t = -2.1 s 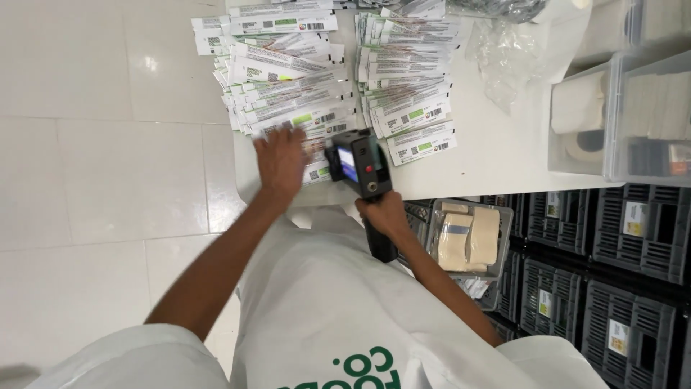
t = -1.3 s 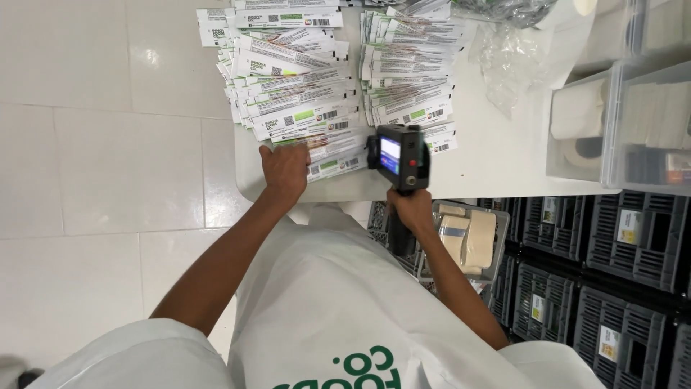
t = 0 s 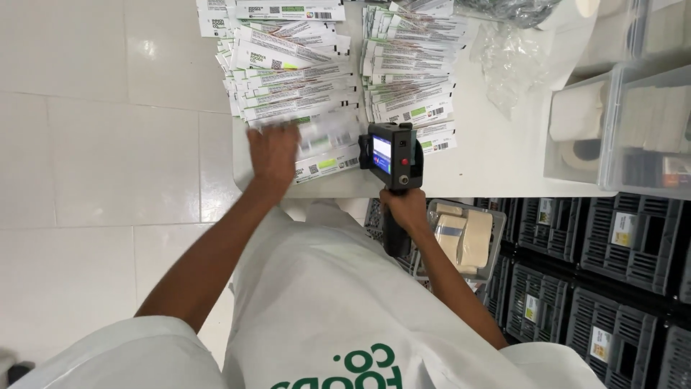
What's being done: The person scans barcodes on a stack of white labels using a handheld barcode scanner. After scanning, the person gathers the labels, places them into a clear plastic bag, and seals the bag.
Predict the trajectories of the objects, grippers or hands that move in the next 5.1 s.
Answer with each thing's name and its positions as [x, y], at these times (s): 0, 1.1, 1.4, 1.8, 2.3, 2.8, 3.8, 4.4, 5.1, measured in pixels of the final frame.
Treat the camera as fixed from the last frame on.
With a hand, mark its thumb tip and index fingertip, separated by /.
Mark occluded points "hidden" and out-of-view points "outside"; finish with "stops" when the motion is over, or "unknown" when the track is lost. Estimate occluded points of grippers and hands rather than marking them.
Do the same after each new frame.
black handheld scanner: [396, 171] [387, 170] [358, 178] [382, 172] [389, 173] [395, 172] [386, 179] [389, 173] [404, 170]
left hand: [289, 147]/[292, 144] [297, 168]/[297, 163] [297, 165]/[297, 161] [285, 138]/[283, 125] [288, 140]/[286, 131] [291, 154]/[292, 151] [289, 99]/[289, 94] [302, 169]/[303, 170] [310, 159]/[311, 156]
right hand: [380, 196]/[385, 198] [377, 196]/[382, 198] [357, 204]/[359, 208] [372, 199]/[376, 204] [376, 199]/[380, 203] [382, 198]/[385, 201] [378, 204]/[380, 211] [380, 198]/[384, 204] [391, 198]/[394, 202]

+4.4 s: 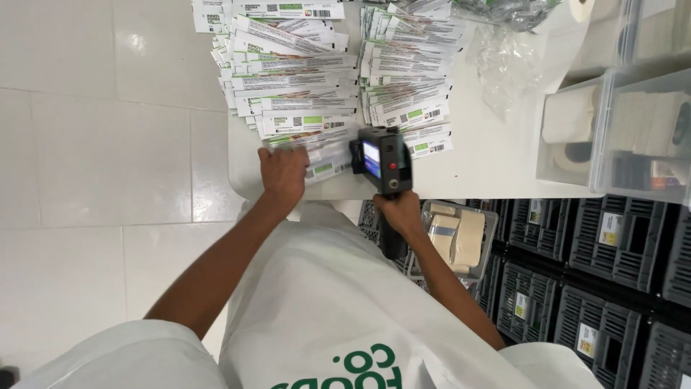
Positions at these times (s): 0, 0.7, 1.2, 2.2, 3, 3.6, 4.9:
black handheld scanner: [385, 175] [400, 173] [355, 175] [386, 165] [355, 171] [362, 170] [371, 169]
left hand: [298, 171]/[299, 172] [306, 161]/[308, 158] [304, 163]/[302, 150] [278, 128]/[276, 112] [289, 160]/[289, 151] [289, 161]/[289, 158] [299, 166]/[297, 162]
right hand: [377, 200]/[380, 206] [388, 200]/[391, 204] [351, 201]/[357, 205] [374, 191]/[377, 196] [352, 197]/[357, 200] [359, 196]/[363, 198] [364, 193]/[371, 195]

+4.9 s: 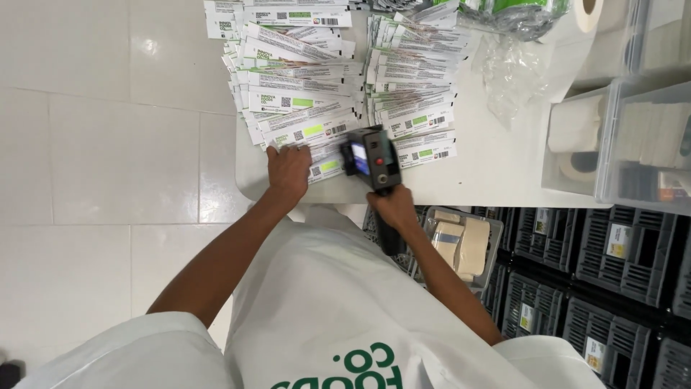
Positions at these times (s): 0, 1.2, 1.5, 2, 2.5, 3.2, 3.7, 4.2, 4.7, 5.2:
black handheld scanner: [375, 173] [360, 187] [357, 189] [379, 188] [389, 192] [373, 189] [388, 187] [402, 186] [364, 182] [386, 183]
left hand: [304, 169]/[302, 165] [308, 171]/[308, 162] [309, 170]/[306, 163] [302, 146]/[301, 132] [293, 138]/[295, 125] [313, 165]/[311, 148] [296, 145]/[300, 134] [307, 167]/[309, 167] [311, 166]/[310, 154] [291, 142]/[291, 128]
right hand: [367, 197]/[374, 199] [355, 213]/[358, 219] [352, 214]/[356, 219] [364, 215]/[367, 219] [375, 216]/[380, 221] [360, 214]/[365, 218] [376, 211]/[378, 217] [384, 211]/[392, 210] [356, 210]/[361, 212] [371, 211]/[375, 214]

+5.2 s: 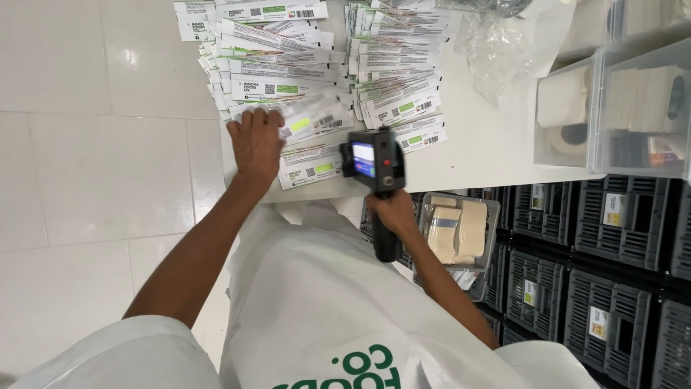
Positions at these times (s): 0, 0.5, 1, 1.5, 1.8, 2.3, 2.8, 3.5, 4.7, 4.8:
black handheld scanner: [378, 174] [389, 175] [372, 171] [389, 166] [448, 136] [478, 100] stops
stack of white and green labels: [281, 89] [281, 88] [281, 87] [279, 84] [280, 78] [291, 85] [288, 80] [299, 102] [349, 131] [352, 133]
left hand: [279, 141]/[278, 126] [297, 159]/[294, 159] [295, 166]/[295, 166] [282, 153]/[282, 154] [290, 152]/[284, 138] [295, 17]/outside [297, 65]/[296, 42] [329, 106]/[291, 58] [354, 106]/[331, 92] [366, 118]/[302, 78]
right hand: [366, 203]/[370, 206] [378, 203]/[383, 208] [364, 198]/[371, 199] [372, 197]/[378, 186] [426, 154]/[429, 151] [455, 108]/[462, 110] [407, 135]/[410, 132] [323, 115]/[349, 118] [349, 131]/[347, 121] [364, 122]/[354, 116]

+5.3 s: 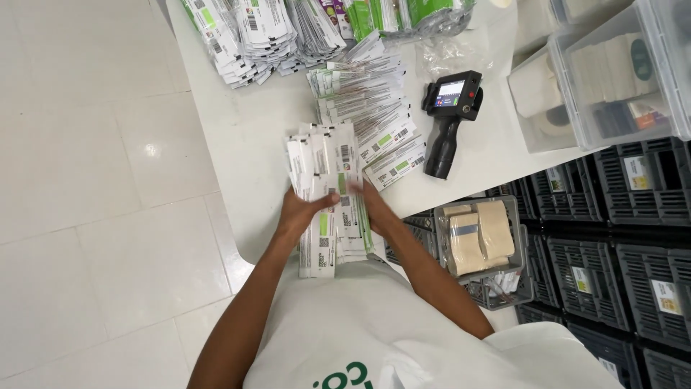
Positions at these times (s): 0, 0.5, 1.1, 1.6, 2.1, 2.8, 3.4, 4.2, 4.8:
black handheld scanner: [450, 111] [450, 111] [450, 111] [450, 111] [450, 111] [478, 85] [455, 108] stops
stack of white and green labels: [329, 197] [330, 193] [340, 246] [356, 189] [428, 144] [515, 117] [525, 122] [445, 143] [430, 162]
clear plastic bag: [451, 54] [451, 54] [451, 54] [451, 54] [451, 54] [451, 54] [462, 47] [438, 81] [408, 115]
left hand: [349, 194]/[321, 172] [334, 208]/[326, 162] [363, 185]/[364, 180] [352, 219]/[329, 191] [465, 133]/[395, 96] [530, 111]/[512, 104] outside/[498, 3] [438, 107]/[425, 95] [442, 128]/[434, 130]
right hand: [339, 179]/[335, 171] [310, 221]/[321, 174] [345, 226]/[331, 213] [376, 172]/[392, 149] [434, 140]/[442, 123] [515, 100]/[518, 99] [527, 107]/[523, 102] [453, 154]/[444, 117] [428, 153]/[439, 100]

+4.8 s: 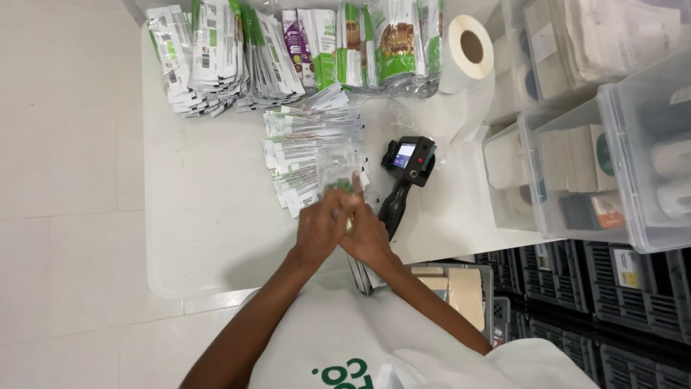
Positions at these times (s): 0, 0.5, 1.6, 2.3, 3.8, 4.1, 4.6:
stack of white and green labels: [352, 232] [356, 215] [278, 50] stops
stack of white and green labels: [311, 153] [311, 153] [325, 171] [333, 197] [333, 209] [335, 197] [317, 204]
clear plastic bag: [341, 178] [356, 203] [276, 43] stops
left hand: [354, 202]/[346, 203] [372, 238]/[345, 207] [350, 131]/[314, 96] [341, 186]/[320, 173] [339, 224]/[329, 166] [351, 204]/[331, 186] [327, 191]/[324, 182]
right hand: [328, 228]/[353, 173] [337, 209]/[370, 183] [413, 144]/[428, 145] [336, 198]/[361, 194] [322, 221]/[336, 174] [347, 187]/[349, 180] [394, 171]/[389, 170]

